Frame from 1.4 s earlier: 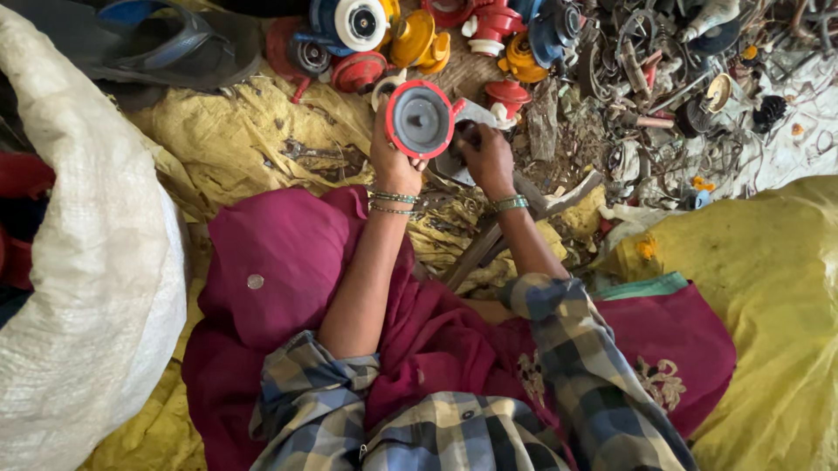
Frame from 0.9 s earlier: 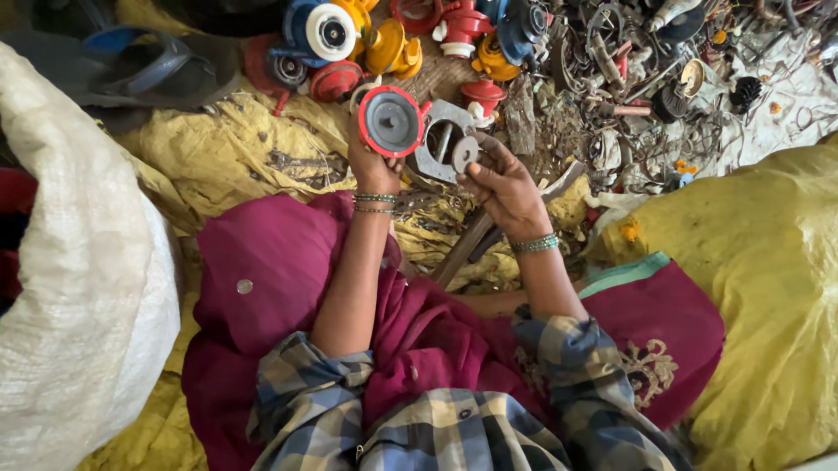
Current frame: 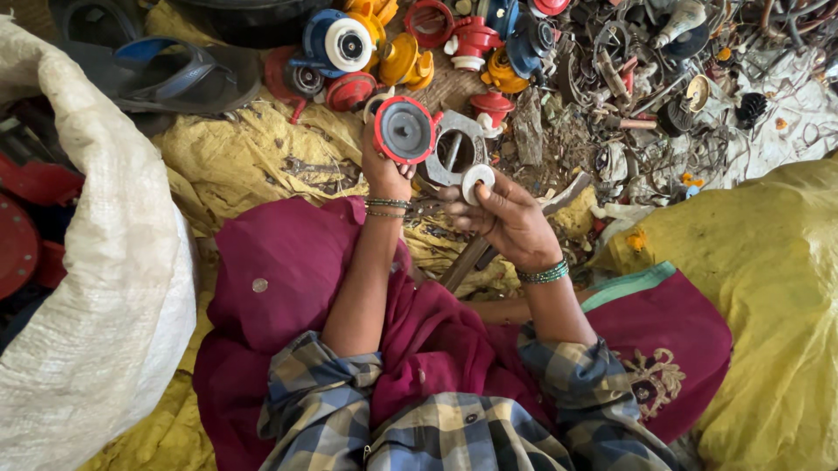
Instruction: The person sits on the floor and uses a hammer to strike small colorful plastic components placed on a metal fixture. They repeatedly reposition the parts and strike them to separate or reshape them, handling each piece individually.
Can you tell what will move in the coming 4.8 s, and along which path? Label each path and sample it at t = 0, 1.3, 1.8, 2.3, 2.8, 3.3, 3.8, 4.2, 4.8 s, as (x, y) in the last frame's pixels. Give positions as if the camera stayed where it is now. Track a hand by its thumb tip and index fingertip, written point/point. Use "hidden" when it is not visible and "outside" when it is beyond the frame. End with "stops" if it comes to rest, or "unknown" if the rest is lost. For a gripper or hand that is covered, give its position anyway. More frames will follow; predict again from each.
red regulator housing: (405, 130) (437, 163) (446, 204) (451, 211) (449, 205) (443, 201) (446, 204) (442, 191) (451, 207)
gray rubber diaphragm: (405, 130) (437, 163) (459, 204) (465, 212) (462, 207) (444, 207) (458, 211) (441, 203) (466, 212)
left hand: (377, 122)/(391, 117) (407, 133)/(423, 135) (425, 167)/(439, 182) (430, 177)/(442, 194) (428, 171)/(439, 187) (422, 162)/(432, 178) (434, 166)/(438, 181) (418, 158)/(436, 170) (438, 161)/(446, 188)
right hand: (486, 187)/(463, 177) (509, 202)/(511, 188) (488, 201)/(495, 189) (491, 201)/(500, 196) (483, 207)/(495, 196) (473, 225)/(475, 214) (469, 217)/(485, 201) (477, 232)/(471, 225) (486, 207)/(502, 191)

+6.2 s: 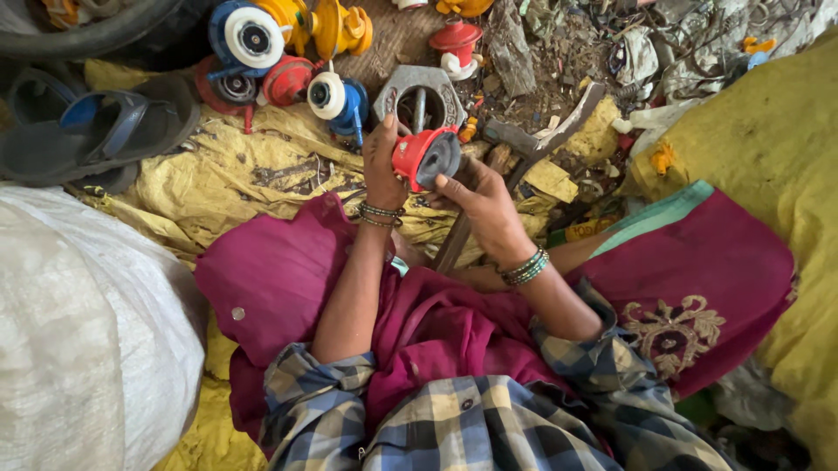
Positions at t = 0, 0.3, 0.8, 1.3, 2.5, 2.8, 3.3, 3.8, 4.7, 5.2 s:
red regulator housing: (423, 157) (423, 155) (375, 125) (382, 125) (377, 109) (375, 107) (454, 132) (448, 151) (447, 176) (263, 151)
gray rubber diaphragm: (439, 161) (443, 158) (401, 219) (436, 222) (427, 182) hidden hidden hidden hidden hidden
left hand: (397, 129)/(406, 129) (393, 120)/(408, 144) (356, 121)/(354, 111) (352, 119)/(351, 112) (340, 94)/(359, 107) (340, 95)/(359, 103) (463, 165)/(435, 141) (479, 206)/(434, 144) (421, 198)/(412, 158) (260, 188)/(217, 150)
right hand: (447, 173)/(440, 168) (454, 170)/(447, 184) (426, 218)/(424, 229) (438, 233)/(455, 216) (447, 149)/(430, 143) (502, 0)/outside (493, 136)/(465, 134) (477, 144)/(447, 147) (480, 170)/(453, 173) (476, 141)/(461, 139)

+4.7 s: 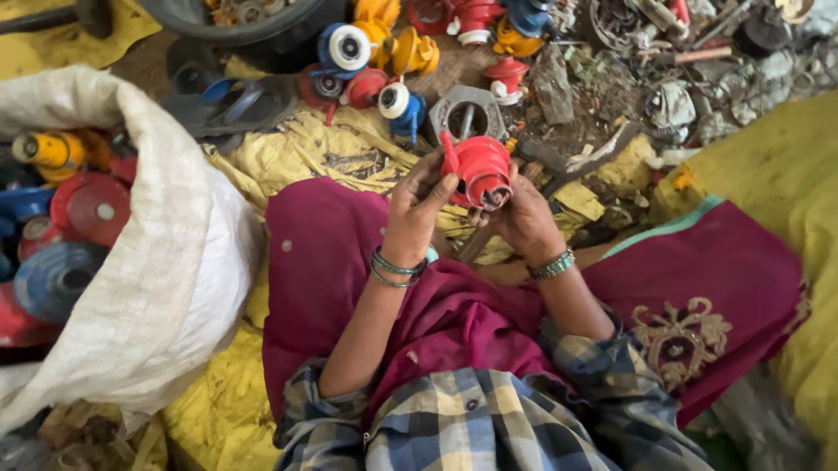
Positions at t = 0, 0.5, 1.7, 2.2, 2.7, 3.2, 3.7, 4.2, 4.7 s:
red regulator housing: (479, 170) (337, 110) hidden hidden hidden hidden hidden hidden hidden
small orange plastic knob: (505, 146) (505, 146) (505, 146) (505, 146) (528, 139) (549, 132) (516, 133) (498, 148) hidden
left hand: (453, 179)/(451, 148) (329, 137)/(305, 106) (233, 94)/(189, 63) (429, 90)/(424, 71) (413, 67)/(400, 55) (417, 72)/(407, 64) (498, 129)/(493, 128) (423, 86)/(421, 84) (347, 32)/(345, 31)
right hand: (509, 171)/(486, 173) (509, 147)/(497, 147) (780, 136)/(720, 103) (568, 146)/(561, 141) (523, 167)/(525, 155) (561, 135)/(553, 129) (529, 136)/(516, 128) (496, 151)/(499, 134) (491, 73)/(498, 56)

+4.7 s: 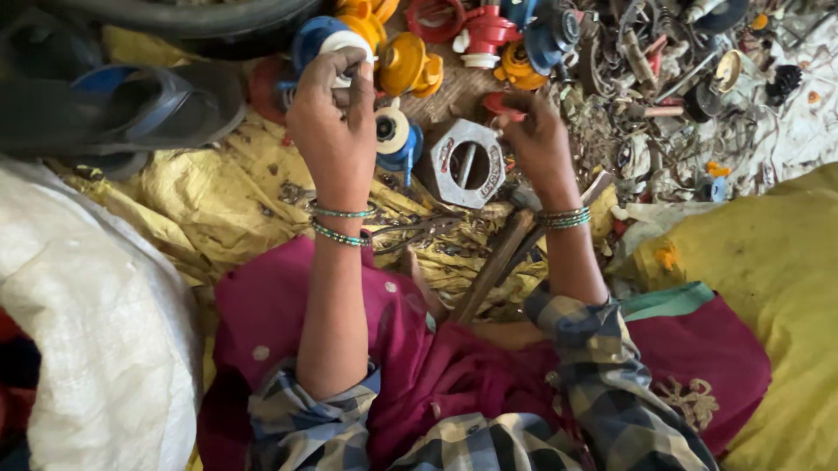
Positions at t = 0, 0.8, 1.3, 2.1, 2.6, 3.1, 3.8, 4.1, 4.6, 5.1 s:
yellow regulator housing: (409, 65) (413, 63) (461, 62) (488, 190) (437, 171) (455, 166) (445, 165) stops
wooden-handled hammer: (499, 256) (499, 256) (499, 256) (499, 256) (499, 256) (486, 256) (504, 258) (528, 248) (657, 240) (745, 273)
left hand: (365, 62)/(359, 57) (374, 64)/(367, 59) (440, 93)/(404, 46) (480, 168)/(490, 143) (432, 143)/(422, 135) (462, 167)/(443, 130) (431, 141)/(413, 159) (430, 137)/(414, 156) (427, 148)/(414, 166) (426, 142)/(408, 157)
right hand: (500, 117)/(506, 96) (413, 90)/(432, 44) (494, 72)/(482, 71) (493, 198)/(481, 173) (493, 263)/(494, 244) (473, 261)/(491, 255) (494, 236)/(487, 239) (502, 261)/(507, 250) (580, 241)/(607, 219) (640, 280)/(679, 255)

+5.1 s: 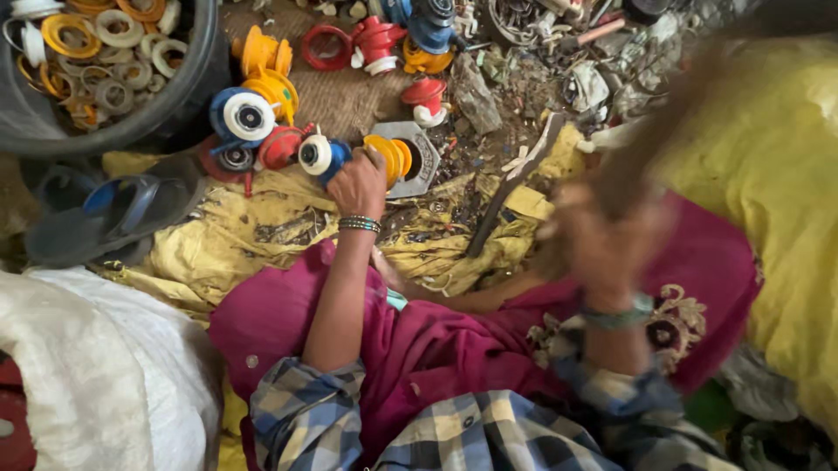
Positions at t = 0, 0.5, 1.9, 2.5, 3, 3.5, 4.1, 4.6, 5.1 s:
yellow regulator housing: (388, 158) (399, 156) (398, 153) (413, 160) (432, 147) (420, 151) (403, 152) (371, 159) (416, 97)
wooden-handled hammer: (642, 150) (468, 216) (719, 191) (500, 189) (468, 219) (464, 225) (462, 224) (720, 208) (490, 199)
left hand: (372, 146)/(365, 165) (375, 138)/(364, 154) (369, 152)/(360, 171) (365, 157)/(354, 169) (389, 181)/(374, 133) (367, 138)/(351, 166) (351, 140)/(348, 172) (360, 134)/(360, 162) (363, 139)/(361, 164)
right hand: (571, 197)/(595, 158) (450, 225)/(460, 205) (674, 184)/(726, 146) (486, 217)/(494, 200) (454, 231)/(457, 228) (451, 233)/(453, 234) (451, 238)/(460, 223) (715, 195)/(686, 151) (480, 203)/(484, 202)

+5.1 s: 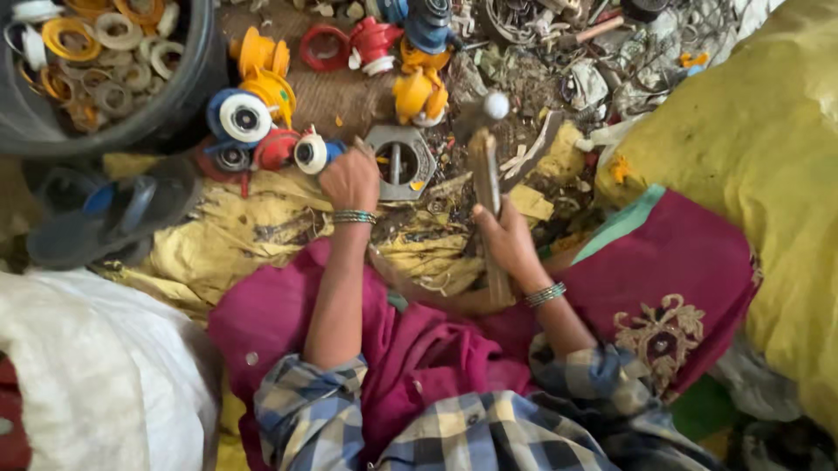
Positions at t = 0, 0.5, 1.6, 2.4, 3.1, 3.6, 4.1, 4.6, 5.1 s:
yellow regulator housing: (419, 96) (419, 96) (426, 150) (406, 161) (387, 165) (398, 163) (397, 158) (406, 156) (392, 152)
wooden-handled hammer: (488, 199) (486, 221) (471, 222) (471, 218) (701, 146) (490, 186) (746, 207) (486, 191) (721, 162)
left hand: (362, 139)/(360, 164) (371, 136)/(354, 117) (397, 194)/(396, 141) (369, 147)/(353, 149) (363, 139)/(357, 157) (365, 139)/(358, 162) (370, 150)/(357, 163) (364, 144)/(350, 151) (371, 147)/(359, 159)
right hand: (478, 203)/(483, 202) (480, 202)/(477, 217) (466, 205)/(462, 218) (463, 202)/(463, 206) (631, 190)/(617, 166) (482, 190)/(488, 182) (787, 226)/(723, 170) (480, 194)/(483, 190) (625, 159)/(596, 140)

